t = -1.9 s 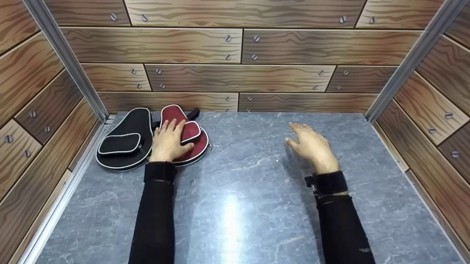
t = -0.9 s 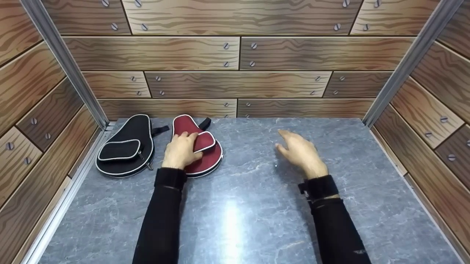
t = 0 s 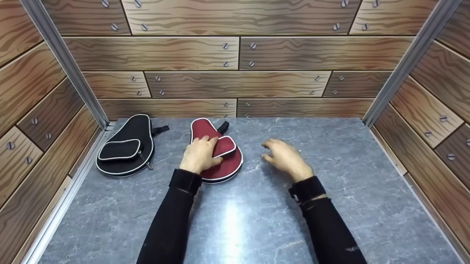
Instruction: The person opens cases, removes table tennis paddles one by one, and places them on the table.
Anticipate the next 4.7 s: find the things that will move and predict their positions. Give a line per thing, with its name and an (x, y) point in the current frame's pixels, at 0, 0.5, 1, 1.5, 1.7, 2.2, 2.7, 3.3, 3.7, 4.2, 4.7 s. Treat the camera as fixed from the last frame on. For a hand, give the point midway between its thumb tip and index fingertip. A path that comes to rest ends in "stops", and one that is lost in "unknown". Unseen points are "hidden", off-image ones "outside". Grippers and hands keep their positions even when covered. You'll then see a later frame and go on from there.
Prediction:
red paddle case with white piping: (215, 152) (225, 155) (228, 158) (229, 157) (229, 157) (229, 157) (227, 156) (224, 155) (224, 155) (224, 155) (228, 155)
left hand: (226, 152) (236, 156) (239, 159) (240, 158) (240, 158) (238, 156) (236, 153) (234, 152) (233, 152) (234, 152) (243, 154)
right hand: (269, 153) (262, 166) (264, 172) (269, 169) (270, 168) (268, 166) (266, 167) (264, 172) (261, 177) (261, 180) (269, 170)

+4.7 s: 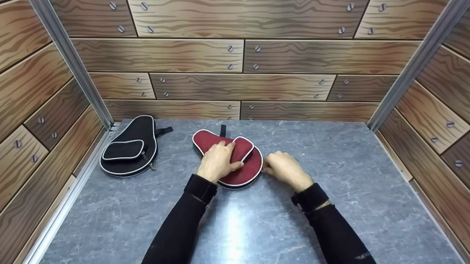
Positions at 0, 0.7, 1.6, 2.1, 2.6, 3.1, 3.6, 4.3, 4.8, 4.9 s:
red paddle case with white piping: (231, 158) (236, 160) (240, 160) (239, 160) (240, 159) (239, 158) (237, 154) (235, 151) stops
left hand: (246, 156) (252, 164) (251, 164) (253, 169) (252, 168) (253, 166) (252, 160) (252, 153) stops
right hand: (271, 174) (280, 163) (279, 153) (279, 153) (280, 154) (281, 154) (280, 155) (277, 157) (275, 160) (274, 161)

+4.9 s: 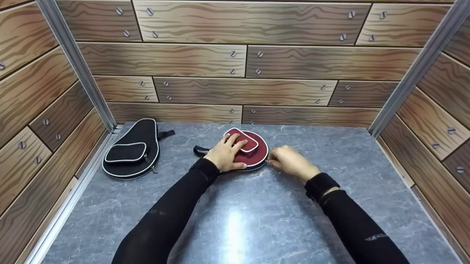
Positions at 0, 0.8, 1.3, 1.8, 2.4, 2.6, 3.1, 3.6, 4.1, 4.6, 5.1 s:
red paddle case with white piping: (236, 155) (236, 155) (235, 157) (238, 165) (239, 167) (239, 167) (237, 167) (234, 162) (230, 158) (225, 154) (221, 151)
right hand: (276, 166) (268, 172) (270, 168) (274, 164) (271, 156) (271, 156) (269, 157) (267, 159) (264, 162) (262, 166) (263, 168)

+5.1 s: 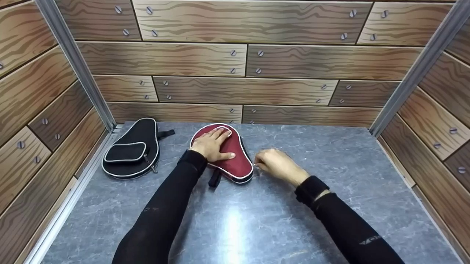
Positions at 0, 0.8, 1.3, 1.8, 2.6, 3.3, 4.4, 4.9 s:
left hand: (240, 147) (239, 147) (240, 147) (239, 148) (236, 155) (239, 161) stops
right hand: (263, 168) (264, 175) (262, 179) (261, 180) (274, 169) (277, 165) (268, 177) (265, 177)

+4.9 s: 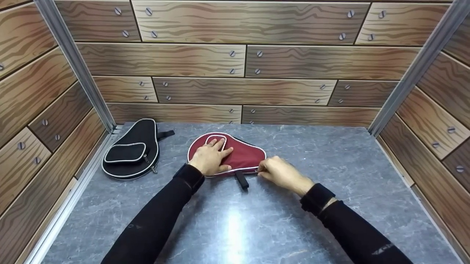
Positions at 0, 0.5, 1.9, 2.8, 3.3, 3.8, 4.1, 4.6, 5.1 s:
red paddle case with white piping: (223, 155) (226, 158) (238, 171) (246, 166) (246, 163) (247, 164) (244, 162) (241, 161) (237, 159)
left hand: (239, 161) (238, 165) (253, 187) (262, 191) (259, 181) (245, 175) (237, 175) (237, 166) (229, 162)
right hand: (265, 177) (269, 166) (278, 165) (281, 167) (281, 171) (288, 169) stops

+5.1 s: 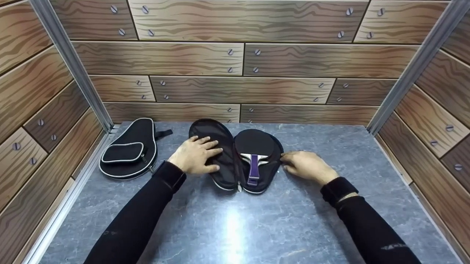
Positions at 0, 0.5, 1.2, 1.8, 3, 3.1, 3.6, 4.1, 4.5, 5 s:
red paddle case with white piping: (236, 158) (231, 159) (231, 159) (231, 160) (231, 160) (231, 160) (230, 161) stops
black and red table tennis paddle with purple handle: (254, 149) (254, 149) (254, 149) (251, 146) (277, 124) (281, 123) (303, 122) (321, 126) (332, 129) (340, 131)
left hand: (228, 162) (227, 169) (228, 170) (228, 170) stops
right hand: (288, 166) (285, 165) (261, 171) (261, 174) (295, 141) (299, 140) (322, 138) (341, 141) (350, 144) (356, 146)

